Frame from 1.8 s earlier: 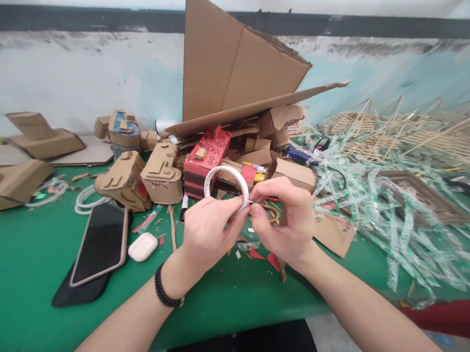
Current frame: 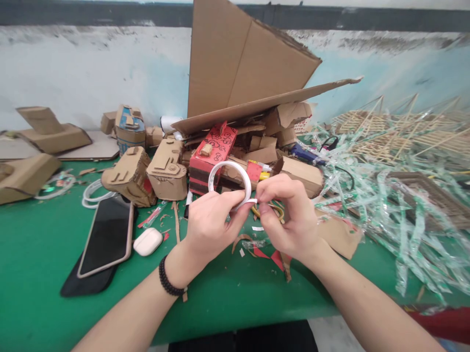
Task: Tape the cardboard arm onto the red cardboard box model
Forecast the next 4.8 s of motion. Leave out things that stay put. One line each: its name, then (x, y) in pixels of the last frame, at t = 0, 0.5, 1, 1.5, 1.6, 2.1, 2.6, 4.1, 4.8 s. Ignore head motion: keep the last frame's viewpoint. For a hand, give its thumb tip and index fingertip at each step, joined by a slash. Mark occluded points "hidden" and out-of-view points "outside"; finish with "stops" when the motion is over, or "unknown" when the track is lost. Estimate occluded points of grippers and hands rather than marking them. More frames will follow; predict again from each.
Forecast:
white tape roll: (229, 184) (229, 183) (226, 182) (227, 182) (227, 182) (226, 182) (225, 182) (229, 181) (240, 189)
right hand: (264, 205)/(262, 207) (260, 207)/(254, 209) (261, 209)/(255, 216) (257, 203)/(250, 202) (256, 203)/(251, 204) (252, 205)/(253, 207) (248, 205)/(249, 208) (258, 212)/(254, 213) (260, 202)/(254, 198)

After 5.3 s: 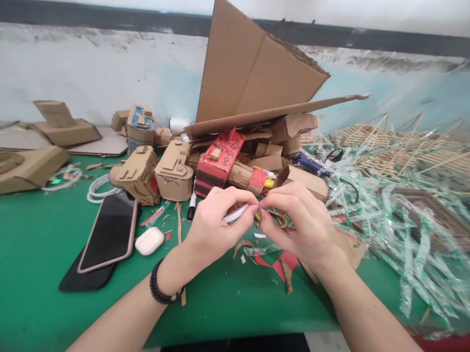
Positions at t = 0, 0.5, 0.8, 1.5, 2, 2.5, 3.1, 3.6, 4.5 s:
white tape roll: (235, 213) (236, 212) (233, 212) (244, 220) (256, 226) (188, 224) (176, 222) (166, 221) (166, 221)
tiny cardboard piece with tape: hidden hidden hidden hidden (264, 191) (269, 185) (256, 190) (263, 179) (256, 187)
left hand: (253, 206)/(255, 208) (251, 205)/(256, 210) (252, 206)/(252, 214) (253, 201)/(252, 204) (262, 220)/(259, 214) (196, 238)/(201, 231) (238, 203)/(238, 204) (267, 191)/(262, 182) (265, 185)/(256, 189)
right hand: (263, 206)/(260, 207) (261, 205)/(258, 212) (258, 209)/(254, 216) (258, 192)/(263, 194) (260, 202)/(267, 201) (273, 190)/(276, 190) (260, 197)/(259, 193) (263, 182)/(265, 182) (255, 193)/(260, 188)

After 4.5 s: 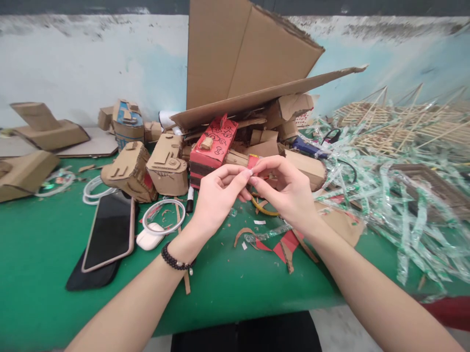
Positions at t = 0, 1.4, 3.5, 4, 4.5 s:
left hand: (259, 171)/(251, 176) (254, 185)/(252, 176) unknown
right hand: (250, 180)/(255, 175) (278, 154)/(251, 181) (287, 148)/(262, 167) (293, 146)/(262, 167) (289, 149)/(258, 171)

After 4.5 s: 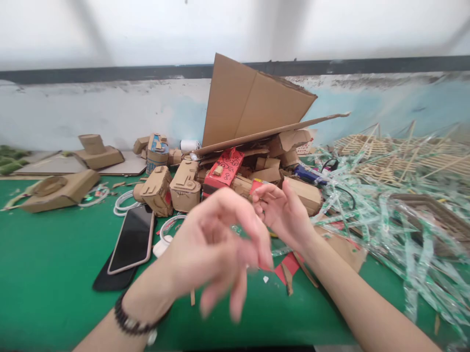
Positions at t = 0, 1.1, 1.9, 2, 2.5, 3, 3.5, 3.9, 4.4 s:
tiny cardboard piece with tape: hidden (268, 184) (269, 183) (270, 184) (269, 184) (269, 184) (269, 184) (260, 194) (260, 195)
left hand: (266, 220)/(257, 223) (267, 204)/(267, 189) (265, 200)/(268, 186) (265, 201)/(269, 187) (265, 201)/(269, 187) (265, 202)/(268, 188) (266, 203)/(268, 189) (265, 196)/(249, 195) (266, 196)/(250, 194)
right hand: (283, 179)/(259, 194) (270, 186)/(271, 188) (272, 184)/(272, 187) (272, 184)/(272, 187) (272, 184)/(272, 187) (271, 185)/(272, 188) (271, 185)/(271, 188) (265, 193)/(265, 197) (263, 194)/(262, 200)

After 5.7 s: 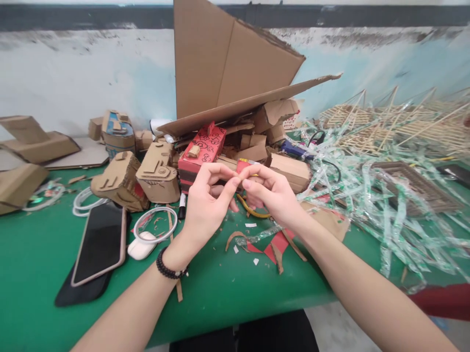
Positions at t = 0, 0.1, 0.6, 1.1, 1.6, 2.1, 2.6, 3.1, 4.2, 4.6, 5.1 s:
tiny cardboard piece with tape: (240, 177) (242, 177) (251, 173) hidden hidden hidden hidden hidden (245, 185) (240, 178) (237, 180)
left hand: (244, 179)/(229, 178) (244, 178)/(230, 178) (229, 170)/(211, 177) (216, 217)/(216, 224) (195, 235)/(205, 234) (197, 229)/(205, 230) (197, 230)/(208, 229) (194, 231)/(197, 233) (238, 203)/(231, 207) (242, 179)/(238, 186) (241, 181)/(238, 183)
right hand: (242, 182)/(239, 182) (243, 181)/(240, 181) (248, 176)/(253, 179) (246, 180)/(252, 180) (245, 186)/(249, 183) (246, 187)/(250, 184) (246, 186)/(251, 184) (245, 187)/(250, 184) (243, 189)/(248, 187) (252, 171)/(243, 180) (249, 180)/(239, 183)

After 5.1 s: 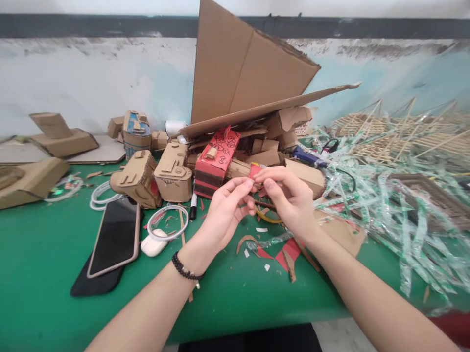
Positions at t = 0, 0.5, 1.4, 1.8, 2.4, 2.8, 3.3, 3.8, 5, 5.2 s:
tiny cardboard piece with tape: (254, 182) (256, 182) (257, 181) (257, 180) (263, 175) (265, 171) (264, 173) (266, 171) (261, 176) (260, 179)
left hand: (259, 183)/(254, 185) (261, 183)/(256, 184) (260, 184)/(256, 183) (261, 183)/(257, 183) (256, 203)/(255, 203) (222, 205)/(227, 204) (230, 204)/(228, 206) (236, 204)/(235, 206) (261, 196)/(247, 188) (262, 195)/(249, 185)
right hand: (267, 182)/(256, 185) (264, 185)/(255, 185) (264, 183)/(256, 184) (264, 183)/(256, 184) (266, 176)/(263, 179) (265, 175)/(263, 177) (266, 176)/(262, 179) (268, 174)/(264, 179) (261, 179)/(260, 181) (262, 179)/(260, 182)

